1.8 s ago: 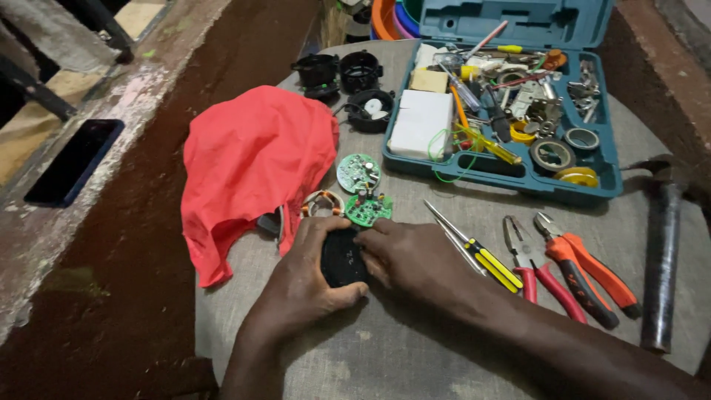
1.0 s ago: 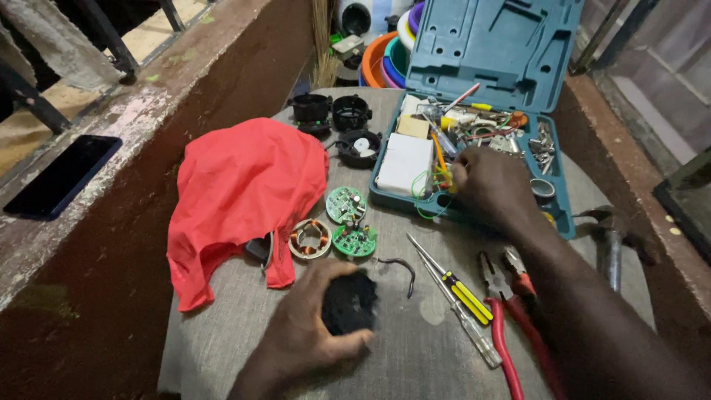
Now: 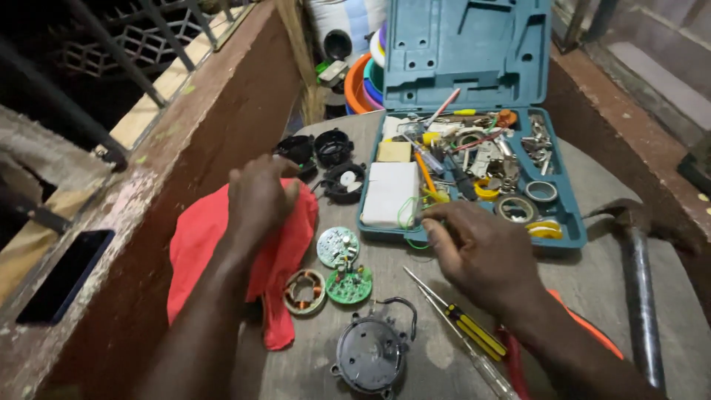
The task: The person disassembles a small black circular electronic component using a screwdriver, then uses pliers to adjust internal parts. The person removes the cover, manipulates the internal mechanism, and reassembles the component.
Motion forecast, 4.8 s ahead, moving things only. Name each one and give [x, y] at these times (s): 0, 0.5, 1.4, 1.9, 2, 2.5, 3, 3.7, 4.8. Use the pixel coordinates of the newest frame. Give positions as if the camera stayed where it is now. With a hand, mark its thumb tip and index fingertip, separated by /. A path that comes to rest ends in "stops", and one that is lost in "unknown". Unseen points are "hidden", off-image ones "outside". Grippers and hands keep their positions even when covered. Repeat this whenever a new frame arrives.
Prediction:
flat black disc cover with holes: [300, 173] [296, 163] [299, 164] [386, 247] [394, 232] [388, 237] [385, 240] [389, 246] [389, 249]
left hand: [298, 185]/[296, 172] [298, 170]/[293, 163] [294, 150]/[297, 139] [393, 225]/[394, 193] [381, 210]/[378, 187] [367, 209]/[383, 213] [363, 206]/[378, 218] [370, 217]/[380, 224] [371, 218]/[384, 224]
right hand: [427, 225]/[425, 214] [440, 224]/[437, 218] [437, 226]/[431, 220] [414, 245]/[409, 244] [417, 239]/[415, 237] [400, 258]/[407, 265] [395, 261]/[409, 273] [399, 269]/[402, 277] [399, 270]/[404, 282]

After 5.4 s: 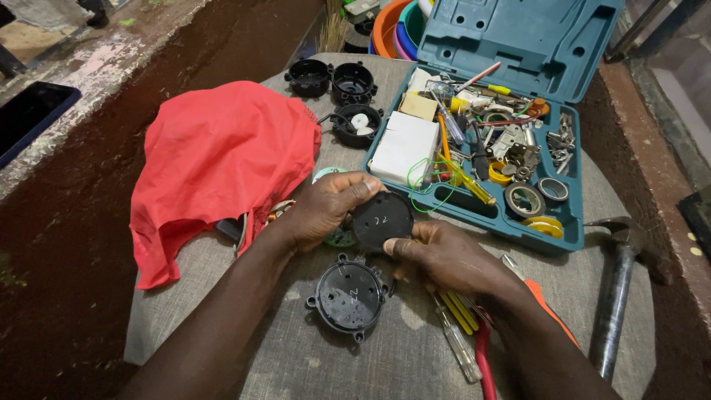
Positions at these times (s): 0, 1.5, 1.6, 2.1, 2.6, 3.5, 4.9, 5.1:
black round motor housing with copper coils: [349, 299] [349, 299] [349, 299] [349, 299] [349, 299] [349, 299] [360, 304] [368, 303]
black motor cover with bearing and green clips: [349, 297] [349, 297] [349, 297] [349, 297] [349, 297] [349, 297] [361, 304] [370, 302]
flat black disc cover with holes: [382, 221] [325, 119] [317, 88] [295, 65] [308, 92] [331, 100] [354, 111] [354, 111]
screwdriver with translucent yellow handle: hidden [428, 271] [428, 269] [436, 241] [436, 237] [435, 264] [465, 257] [460, 258]
left hand: [376, 183]/[387, 195] [315, 105]/[315, 93] [307, 74]/[309, 69] [284, 50]/[284, 44] [303, 75]/[308, 65] [323, 80]/[329, 69] [389, 334]/[383, 270] [403, 337]/[384, 267]
right hand: [390, 246]/[390, 258] [400, 239]/[395, 246] [395, 232]/[398, 247] [402, 230]/[403, 242] [403, 225]/[403, 239] [407, 222]/[402, 232] [480, 193]/[457, 206] [473, 195]/[456, 203]

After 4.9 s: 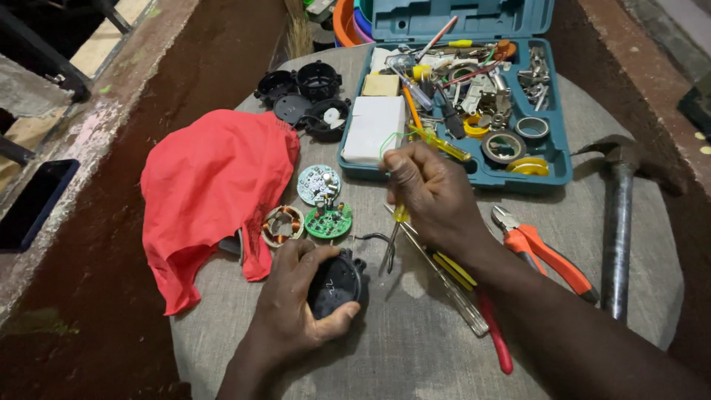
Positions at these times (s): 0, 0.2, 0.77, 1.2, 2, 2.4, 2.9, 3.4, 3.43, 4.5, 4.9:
black round motor housing with copper coils: [333, 288] [342, 285] [350, 283] [346, 284] [342, 281] [319, 289] [308, 294] [319, 303] stops
black motor cover with bearing and green clips: [334, 288] [343, 284] [350, 280] [347, 280] [347, 278] [336, 290] [323, 293] [336, 302] stops
screwdriver with translucent yellow handle: [399, 220] [396, 223] hidden hidden [452, 291] [457, 311] [384, 234] [356, 248] [355, 249] [348, 304] [353, 303]
left hand: [353, 309]/[339, 251] [370, 309]/[339, 248] [380, 323]/[317, 232] [374, 321]/[310, 231] [360, 311]/[324, 250] [311, 285]/[320, 249] [275, 271]/[308, 254] [302, 287]/[322, 266] [303, 287]/[323, 267] [301, 290]/[320, 272] [296, 291]/[319, 271]
right hand: [391, 156]/[384, 174] [390, 159]/[382, 171] [367, 252]/[387, 264] [361, 264]/[386, 279] [376, 262]/[393, 274] [371, 296]/[376, 308] [366, 244]/[353, 245] [375, 220]/[367, 212] [375, 221]/[367, 213] [318, 316]/[338, 330] [322, 311]/[335, 328]

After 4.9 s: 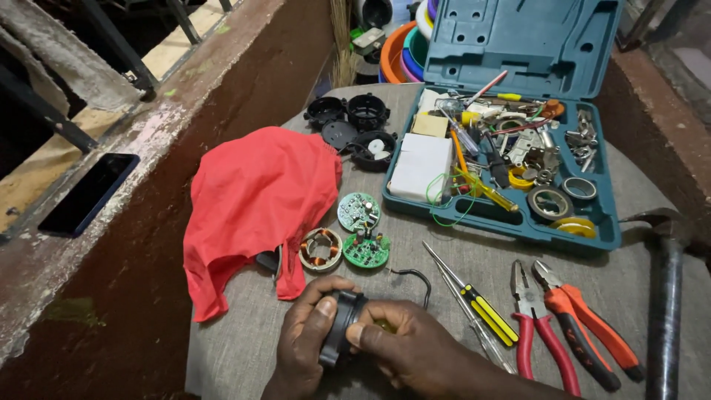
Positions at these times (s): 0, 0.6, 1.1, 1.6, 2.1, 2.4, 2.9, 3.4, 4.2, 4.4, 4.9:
black motor cover with bearing and green clips: [355, 322] [356, 322] [364, 314] [359, 319] [352, 321] [353, 326] [352, 320] [355, 320] [356, 325] [358, 329] [370, 335]
screwdriver with translucent yellow handle: [384, 326] [386, 331] [388, 319] [426, 323] [437, 299] [497, 253] [458, 258] stops
yellow and black striped screwdriver: [470, 293] [470, 293] [470, 293] [470, 293] [470, 293] [470, 293] [454, 292] [405, 282] [388, 330] [408, 335] [378, 353]
left hand: [330, 305]/[350, 289] [328, 304]/[351, 288] [335, 298]/[355, 283] [336, 296]/[354, 281] [331, 295]/[349, 282] [332, 300]/[351, 287] [326, 291]/[347, 281] [337, 301]/[355, 286] [339, 307]/[358, 288] [342, 309]/[359, 292] [358, 319]/[367, 299]
right hand: [351, 329]/[361, 348] [354, 334]/[363, 348] [363, 324]/[374, 339] [407, 255]/[395, 281] [414, 249]/[402, 258] [481, 204]/[471, 202] [458, 300]/[482, 292] [469, 270]/[462, 254] [468, 322]/[449, 302] [480, 353]/[457, 322] [425, 348]/[436, 347]

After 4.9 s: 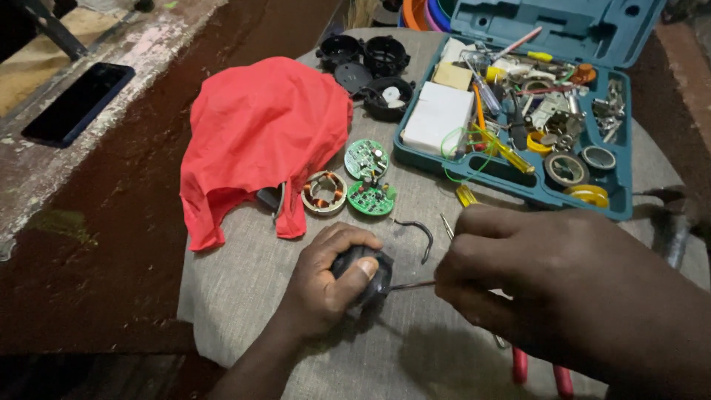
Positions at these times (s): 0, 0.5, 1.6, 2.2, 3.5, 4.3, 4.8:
black round motor housing with copper coils: [361, 279] [360, 271] [367, 269] [372, 272] [379, 289] [376, 290] [381, 299]
black motor cover with bearing and green clips: [379, 283] [376, 277] [382, 275] [387, 278] [396, 298] [395, 300] [400, 308]
yellow and black striped screwdriver: [433, 283] [460, 283] [486, 303] [518, 279] hidden [543, 270] [512, 278]
left hand: [369, 266]/[378, 249] [364, 252]/[378, 244] [366, 249]/[379, 236] [371, 253]/[385, 239] [392, 273]/[399, 256] [382, 280]/[398, 263] [390, 293]/[403, 275]
right hand: [442, 298]/[453, 298] [442, 293]/[465, 290] [463, 316]/[476, 309] [483, 300]/[475, 289] [418, 304]/[435, 304] [475, 276]/[479, 272] [461, 287]/[471, 283]

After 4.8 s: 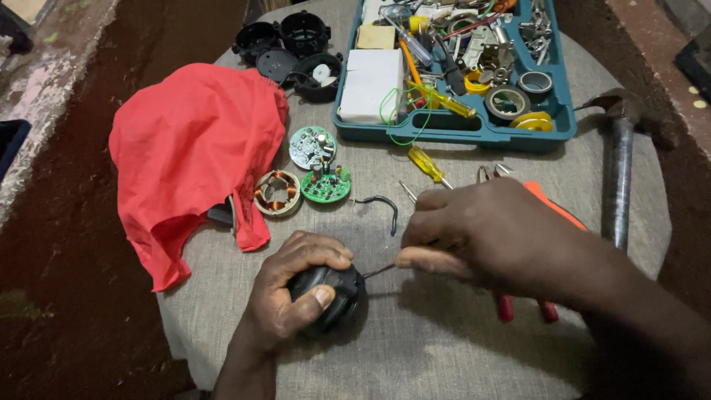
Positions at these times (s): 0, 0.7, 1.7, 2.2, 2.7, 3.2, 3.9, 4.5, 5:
black round motor housing with copper coils: [327, 299] [311, 287] [312, 271] [311, 271] [322, 282] [337, 281] [343, 293] [348, 283] [343, 291]
black motor cover with bearing and green clips: [348, 302] [332, 284] [320, 246] [318, 249] [320, 248] [336, 243] [359, 263] [391, 235] [393, 232]
yellow and black striped screwdriver: [402, 262] [427, 289] [420, 322] [412, 319] [425, 310] [415, 308] [418, 294] [451, 222] [452, 218]
left hand: [332, 292]/[346, 267] [295, 270]/[316, 246] [261, 244]/[293, 220] [288, 253]/[282, 232] [275, 252]/[306, 239] [287, 252]/[324, 238] [322, 257]/[329, 240] [332, 264]/[336, 243] [359, 295]/[349, 238]
right hand: [400, 265]/[413, 256] [430, 313]/[422, 282] [428, 333]/[410, 313] [420, 332]/[391, 299] [426, 326]/[411, 291] [418, 324]/[396, 292] [389, 310]/[375, 280] [424, 231]/[420, 226] [426, 226]/[422, 219]

